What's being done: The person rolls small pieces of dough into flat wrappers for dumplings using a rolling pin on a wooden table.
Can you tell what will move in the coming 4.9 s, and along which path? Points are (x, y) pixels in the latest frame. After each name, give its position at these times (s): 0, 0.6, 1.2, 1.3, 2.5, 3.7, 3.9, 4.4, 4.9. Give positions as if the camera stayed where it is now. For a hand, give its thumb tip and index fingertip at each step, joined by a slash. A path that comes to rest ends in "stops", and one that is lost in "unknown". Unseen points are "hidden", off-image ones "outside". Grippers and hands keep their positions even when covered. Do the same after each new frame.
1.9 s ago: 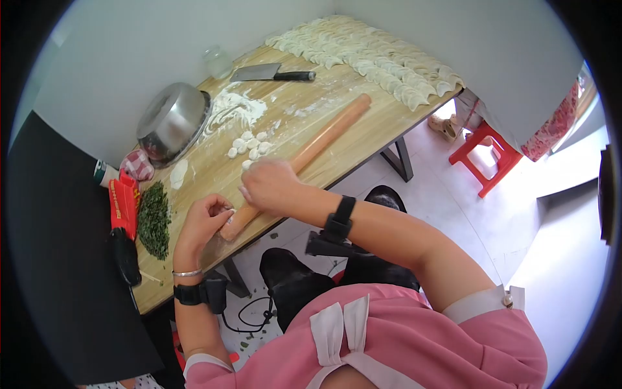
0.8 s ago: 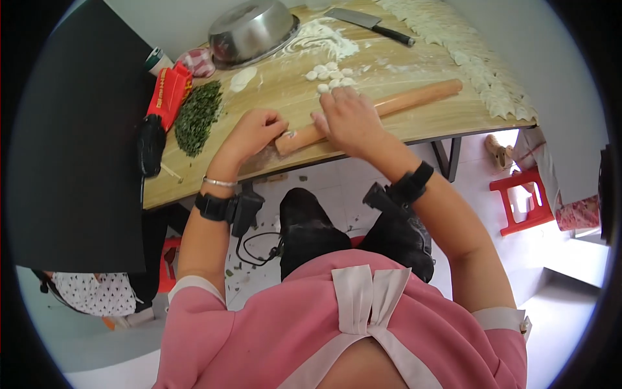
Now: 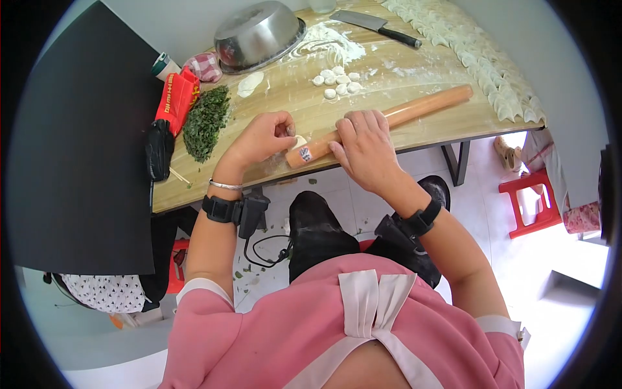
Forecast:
wooden rolling pin: (381, 123) (379, 109) (390, 123) (384, 121) (385, 128) (371, 110) (380, 123) (380, 113) (387, 120)
white dough piece: (297, 142) (292, 143) (298, 136) (295, 135) (300, 139) (300, 134) (301, 133) (297, 128) (300, 126)
left hand: (294, 142)/(291, 136) (289, 119)/(288, 131) (291, 125)/(286, 133) (281, 123)/(281, 135) (294, 142)/(287, 134) (295, 120)/(292, 129) (299, 134)/(292, 136) (294, 116)/(294, 119) (303, 132)/(298, 129)
right hand: (334, 144)/(344, 131) (319, 105)/(325, 105) (327, 137)/(335, 128) (328, 126)/(333, 121) (342, 153)/(341, 136) (310, 101)/(317, 92) (321, 135)/(333, 119) (319, 118)/(331, 109) (325, 149)/(337, 129)

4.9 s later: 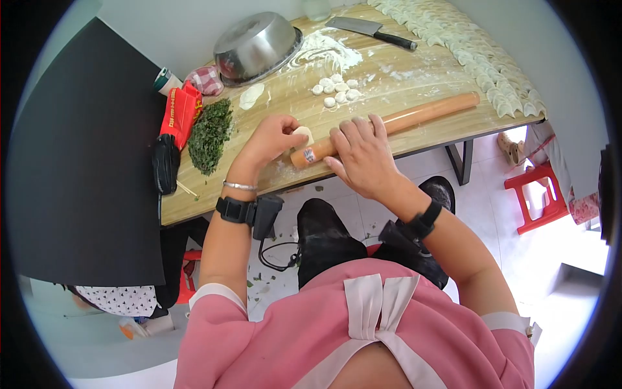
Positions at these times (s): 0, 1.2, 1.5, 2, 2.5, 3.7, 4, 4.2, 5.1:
wooden rolling pin: (387, 125) (392, 133) (379, 112) (389, 125) (409, 50) (367, 122) (369, 128) (369, 128) (374, 126)
white dough piece: (302, 136) (307, 145) (300, 134) (306, 136) (274, 134) (276, 134) (298, 145) (300, 151) (306, 144)
left hand: (306, 142)/(301, 139) (307, 139)/(307, 139) (303, 119)/(306, 132) (305, 137)/(302, 136) (270, 128)/(272, 127) (269, 127)/(270, 124) (299, 139)/(298, 139) (297, 142)/(296, 143) (300, 137)/(298, 141)
right hand: (328, 158)/(339, 137) (346, 162)/(347, 141) (321, 113)/(327, 102) (346, 156)/(343, 131) outside (341, 145)/(331, 132) (343, 153)/(341, 139) (331, 142)/(336, 131) (333, 160)/(337, 128)

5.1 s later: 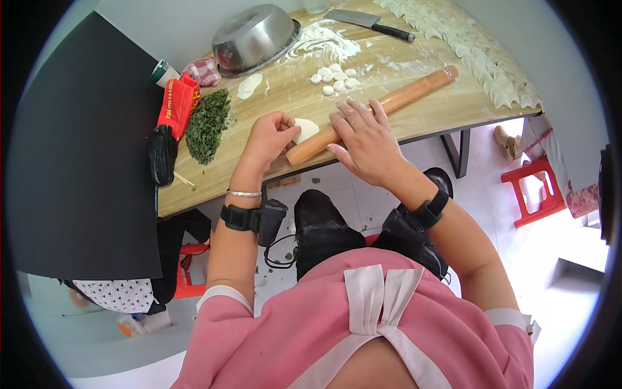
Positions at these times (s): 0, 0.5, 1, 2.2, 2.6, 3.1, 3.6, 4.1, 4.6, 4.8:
wooden rolling pin: (373, 113) (363, 97) (374, 111) (377, 107) (377, 109) (376, 108) (365, 98) (381, 115) (370, 98) (377, 109)
white dough piece: (305, 130) (300, 128) (294, 127) (251, 84) stops
white dough piece: hidden hidden hidden (319, 104) (308, 130) (307, 131) (306, 132) (306, 134) (299, 138) (300, 129)
left hand: (299, 124)/(296, 128) (298, 114)/(296, 125) (291, 120)/(291, 122) (320, 110)/(316, 101) (312, 125)/(308, 127) (304, 124)/(303, 129) (299, 114)/(299, 123) (306, 129)/(301, 131) (296, 115)/(296, 123) (300, 130)/(296, 128)
right hand: (332, 146)/(336, 114) (311, 111)/(315, 85) (339, 149)/(338, 116) (339, 148)/(341, 120) (339, 149)/(342, 121) (326, 121)/(333, 110) (303, 96)/(309, 78) (330, 140)/(332, 111) (309, 104)/(314, 79) (327, 136)/(330, 105)

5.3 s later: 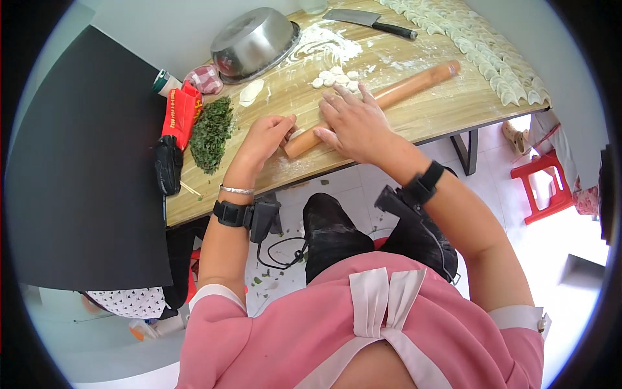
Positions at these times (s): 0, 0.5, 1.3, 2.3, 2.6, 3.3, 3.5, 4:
wooden rolling pin: (373, 106) (373, 107) (362, 97) (364, 98) (379, 112) (369, 103) (379, 114) (365, 95)
left hand: (295, 116)/(295, 135) (301, 133)/(297, 134) (303, 118)/(299, 129) (300, 121)/(297, 130) (303, 127)/(300, 127) (300, 132)/(298, 134) (300, 132)/(299, 134) (293, 118)/(297, 128)
right hand: (320, 129)/(325, 100) (331, 143)/(334, 113) (313, 119)/(319, 94) (313, 120)/(318, 99) (343, 149)/(346, 121) (325, 130)/(330, 109) (344, 152)/(349, 123) (309, 113)/(323, 96)

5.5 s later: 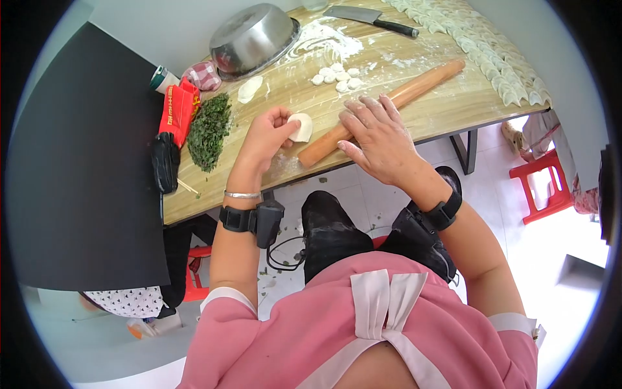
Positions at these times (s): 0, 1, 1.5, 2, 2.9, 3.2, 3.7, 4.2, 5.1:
wooden rolling pin: (383, 109) (386, 109) (371, 90) (387, 108) (387, 107) (374, 95) (385, 108) (376, 99) (384, 100)
white dough piece: (300, 127) (306, 132) (301, 138) (309, 132) (305, 134) (302, 125) (304, 128) (304, 127) (253, 87)
left hand: (301, 119)/(298, 124) (302, 127)/(298, 129) (297, 118)/(297, 126) (304, 124)/(302, 126) (303, 125)/(301, 130) (298, 119)/(298, 129) (301, 118)/(301, 119) (299, 123)/(297, 122) (245, 92)/(246, 93)
right hand: (342, 143)/(347, 115) (345, 144)/(351, 115) (314, 105)/(320, 83) (346, 142)/(351, 115) (346, 140)/(354, 113) (320, 113)/(331, 90) (348, 143)/(352, 111) (327, 119)/(338, 97) (343, 132)/(353, 110)

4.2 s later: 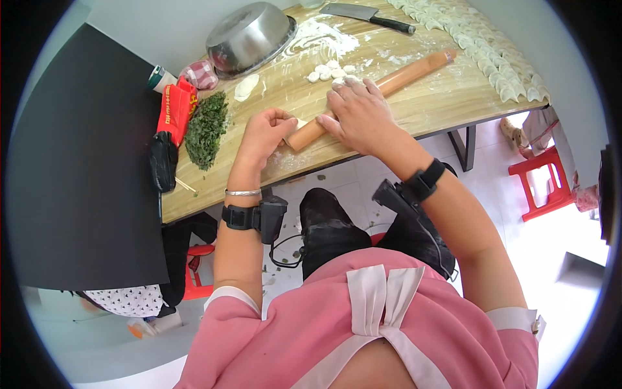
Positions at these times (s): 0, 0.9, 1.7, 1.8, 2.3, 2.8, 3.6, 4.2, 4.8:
wooden rolling pin: (371, 95) (380, 97) (383, 99) (382, 100) (384, 105) (374, 93) (377, 93) (389, 111) (380, 100)
white dough piece: (299, 124) (249, 86) stops
white dough piece: hidden hidden (306, 120) (306, 125) (310, 131) (309, 135) (306, 141) (310, 133) (303, 125)
left hand: (294, 121)/(293, 120) (241, 90)/(243, 91) (306, 123)/(298, 116) (301, 133)/(296, 127) (311, 131)/(305, 129) (298, 113)/(296, 118) (298, 115)/(299, 128) (307, 130)/(305, 126) (304, 122)/(299, 128)
right hand: (322, 117)/(333, 94) (339, 129)/(348, 107) (338, 129)/(349, 109) (337, 130)/(348, 109) (335, 129)/(347, 114) (314, 101)/(314, 85) (314, 109)/(321, 92) (339, 146)/(341, 125) (318, 119)/(322, 93)

